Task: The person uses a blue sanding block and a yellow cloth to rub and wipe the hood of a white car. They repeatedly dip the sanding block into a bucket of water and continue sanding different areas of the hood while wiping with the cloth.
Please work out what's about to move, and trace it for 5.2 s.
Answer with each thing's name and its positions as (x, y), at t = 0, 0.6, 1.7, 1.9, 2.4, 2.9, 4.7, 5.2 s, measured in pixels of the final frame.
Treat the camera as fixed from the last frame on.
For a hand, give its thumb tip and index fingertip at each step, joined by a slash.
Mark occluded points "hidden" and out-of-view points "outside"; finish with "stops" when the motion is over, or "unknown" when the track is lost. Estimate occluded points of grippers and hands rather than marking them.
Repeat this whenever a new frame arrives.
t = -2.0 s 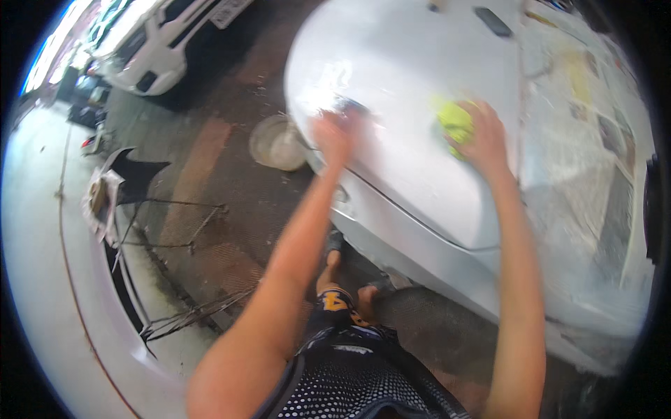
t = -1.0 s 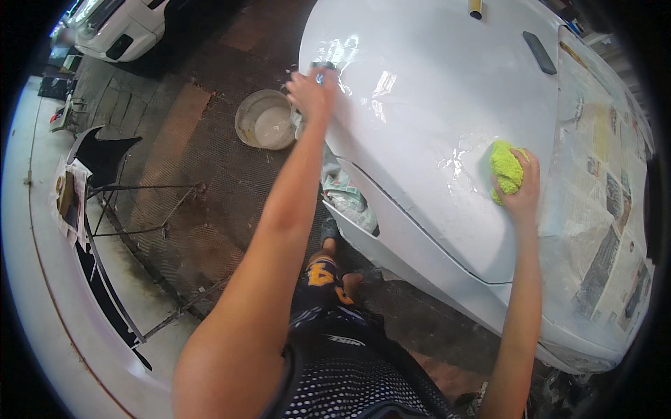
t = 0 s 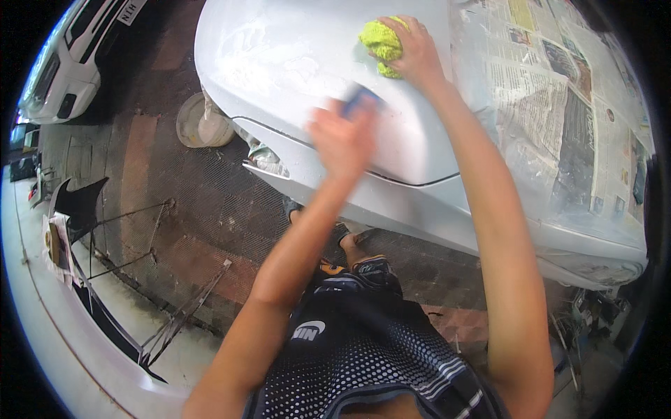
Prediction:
blue sanding block: (356, 106) (290, 72) (402, 153) (242, 87) (280, 87) (384, 114) (313, 95) (252, 70)
left hand: (365, 115)/(367, 101) (302, 82)/(294, 73) (375, 133)/(373, 119) (255, 80)/(236, 81) (300, 96)/(285, 91) (390, 130)/(392, 117) (321, 109)/(322, 93) (275, 74)/(269, 69)

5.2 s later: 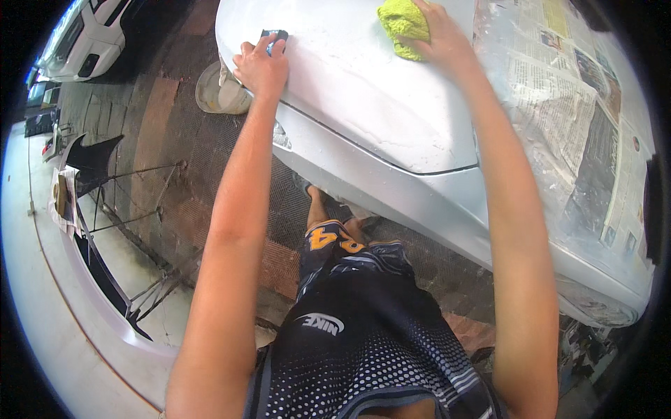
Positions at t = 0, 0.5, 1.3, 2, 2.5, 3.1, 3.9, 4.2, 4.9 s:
blue sanding block: (272, 43) (305, 51) (239, 38) (298, 66) (254, 28) (249, 26) (272, 39) (334, 80) (235, 31)
yellow cloth: hidden (398, 29) (411, 27) (441, 41) (439, 41) (434, 37) (435, 41) (435, 40) (410, 26)
left hand: (294, 49)/(289, 44) (308, 67)/(305, 59) (250, 43)/(242, 38) (287, 58)/(289, 46) (264, 38)/(262, 30) (258, 36)/(253, 27) (274, 53)/(275, 43) (328, 88)/(336, 73) (250, 34)/(242, 37)

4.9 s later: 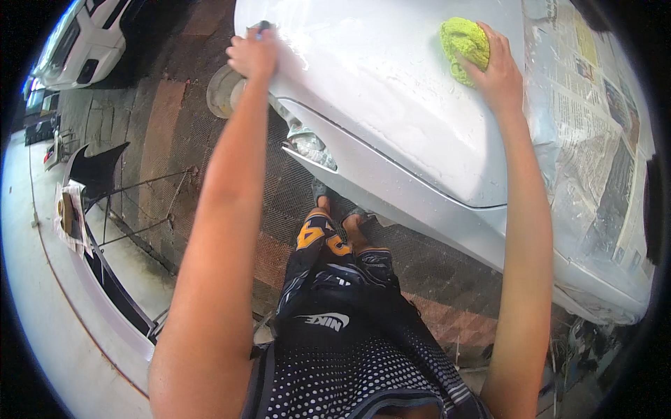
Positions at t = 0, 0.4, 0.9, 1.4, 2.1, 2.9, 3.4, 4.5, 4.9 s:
blue sanding block: (261, 31) (254, 47) (313, 66) (375, 134) (290, 33) (257, 19) (298, 39) (276, 36) (340, 70)
yellow cloth: (464, 48) (466, 47) (479, 57) (479, 58) (481, 59) (494, 74) (494, 75) (476, 59) (463, 49)
left hand: (279, 36)/(269, 38) (263, 45)/(251, 41) (323, 81)/(321, 65) (356, 115)/(357, 96) (302, 46)/(293, 37) (263, 21)/(256, 19) (295, 52)/(291, 44) (285, 51)/(282, 39) (348, 92)/(351, 73)
right hand: (461, 55)/(480, 24) (460, 53)/(478, 22) (472, 61)/(492, 32) (472, 61)/(492, 32) (475, 66)/(493, 35) (490, 82)/(507, 51) (490, 83)/(507, 51) (472, 67)/(491, 35) (460, 55)/(482, 25)

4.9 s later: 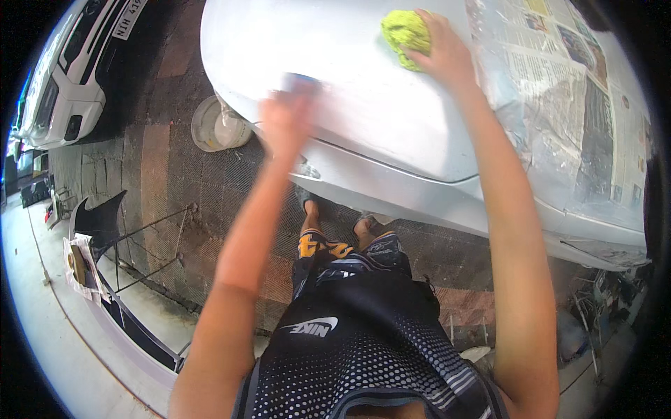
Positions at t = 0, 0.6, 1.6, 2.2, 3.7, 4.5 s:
blue sanding block: (300, 88) (258, 83) (279, 95) (227, 58) (313, 88) (407, 137)
yellow cloth: (406, 38) (400, 38) (431, 50) (435, 49) (434, 47) hidden
left hand: (312, 107)/(310, 88) (266, 86)/(250, 88) (310, 128)/(304, 103) (236, 67)/(230, 62) (311, 108)/(316, 88) (367, 128)/(380, 107)
right hand: (405, 44)/(418, 9) (397, 49)/(407, 10) (429, 58)/(440, 22) (435, 61)/(444, 25) (430, 55)/(442, 22) unknown

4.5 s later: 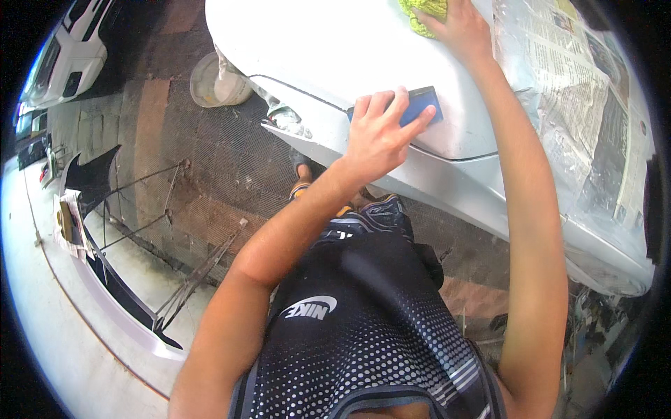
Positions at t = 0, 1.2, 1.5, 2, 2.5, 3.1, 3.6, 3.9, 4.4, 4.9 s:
blue sanding block: (410, 108) (379, 97) (248, 34) (289, 30) (244, 48) (242, 64) (346, 62) (368, 97) (334, 38) (333, 143)
yellow cloth: hidden hidden (422, 4) outside outside stops
yellow-backed sandpaper sheet: (417, 92) hidden hidden hidden (254, 36) (285, 101) (423, 271) (453, 265) (452, 249) (357, 165)
left hand: (368, 93)/(384, 72) (344, 90)/(352, 68) (260, 40)/(254, 38) (287, 46)/(287, 30) (245, 56)/(241, 39) (238, 63)/(241, 59) (331, 82)/(331, 62) (351, 108)/(356, 90) (318, 56)/(314, 42) (332, 162)/(326, 127)

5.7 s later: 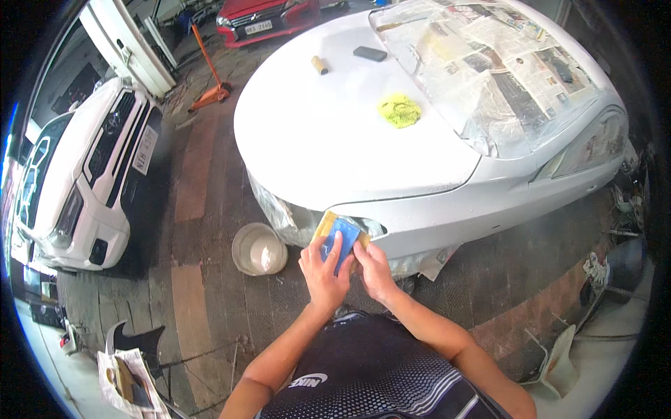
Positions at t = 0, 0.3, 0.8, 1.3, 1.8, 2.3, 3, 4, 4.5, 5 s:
blue sanding block: (341, 242) (344, 230) (353, 197) (380, 171) (365, 174) (222, 246) hidden (340, 160) (379, 139) (371, 139)
yellow cloth: (399, 110) (399, 110) (399, 110) (399, 110) (399, 110) (399, 110) (399, 110) (430, 124) (441, 131) (372, 82)
yellow-backed sandpaper sheet: (333, 225) (335, 212) (356, 187) (381, 167) (367, 166) (226, 245) hidden (348, 157) (385, 133) (369, 136)
left hand: (351, 257)/(341, 232) (353, 250)/(345, 224) (343, 198)/(335, 179) (373, 186)/(367, 157) (354, 192)/(351, 153) (228, 246)/(223, 243) (279, 271)/(272, 267) (336, 172)/(344, 157) (380, 151)/(388, 138) (381, 154)/(389, 144)
right hand: (356, 243)/(348, 246) (356, 233)/(348, 226) (361, 189)/(355, 182) (373, 180)/(372, 174) (364, 168)/(363, 161) (380, 161)/(391, 150) (389, 147)/(401, 132) (422, 134)/(429, 121) (429, 137)/(440, 124) (362, 88)/(373, 74)

